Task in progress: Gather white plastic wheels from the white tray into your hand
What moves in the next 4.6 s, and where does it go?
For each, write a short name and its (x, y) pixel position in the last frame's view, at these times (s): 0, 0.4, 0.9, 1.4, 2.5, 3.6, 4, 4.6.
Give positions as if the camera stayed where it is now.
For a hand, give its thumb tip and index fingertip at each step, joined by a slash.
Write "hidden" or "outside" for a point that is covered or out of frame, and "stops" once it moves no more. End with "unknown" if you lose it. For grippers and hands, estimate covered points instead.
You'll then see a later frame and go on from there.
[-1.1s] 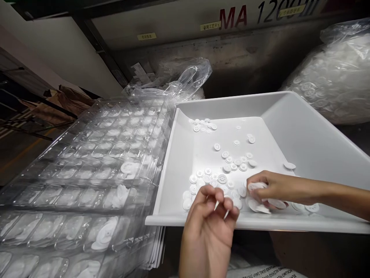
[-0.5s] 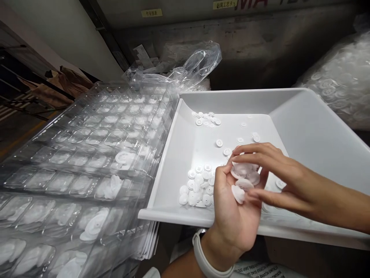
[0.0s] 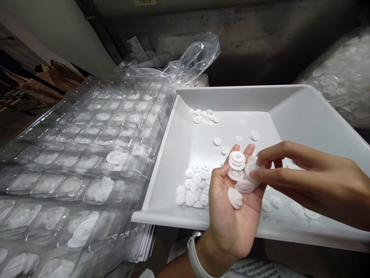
handful of white plastic wheels: (242, 176) (246, 176) (253, 179) (259, 178) (255, 175) (254, 175) (254, 174) (259, 180)
left hand: (227, 162)/(238, 144) (229, 163)/(242, 146) (239, 160)/(256, 143) (251, 164)/(257, 146) (233, 161)/(251, 144) (227, 160)/(248, 141) (226, 162)/(247, 142) (233, 162)/(254, 148)

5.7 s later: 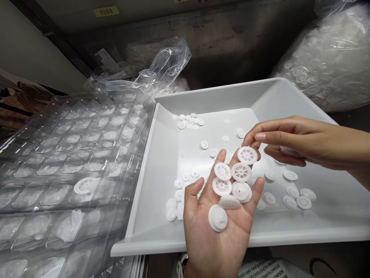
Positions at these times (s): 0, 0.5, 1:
left hand: (202, 173)/(223, 152) (206, 173)/(226, 152) (204, 174)/(214, 156)
right hand: (254, 139)/(246, 150) (253, 145)/(243, 143) (240, 161)/(240, 161)

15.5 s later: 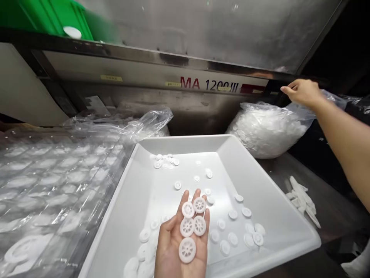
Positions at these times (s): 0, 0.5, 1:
handful of white plastic wheels: (192, 225) (193, 235) (219, 237)
left hand: (181, 216)/(186, 196) (176, 222)/(188, 196) (206, 242)/(197, 203)

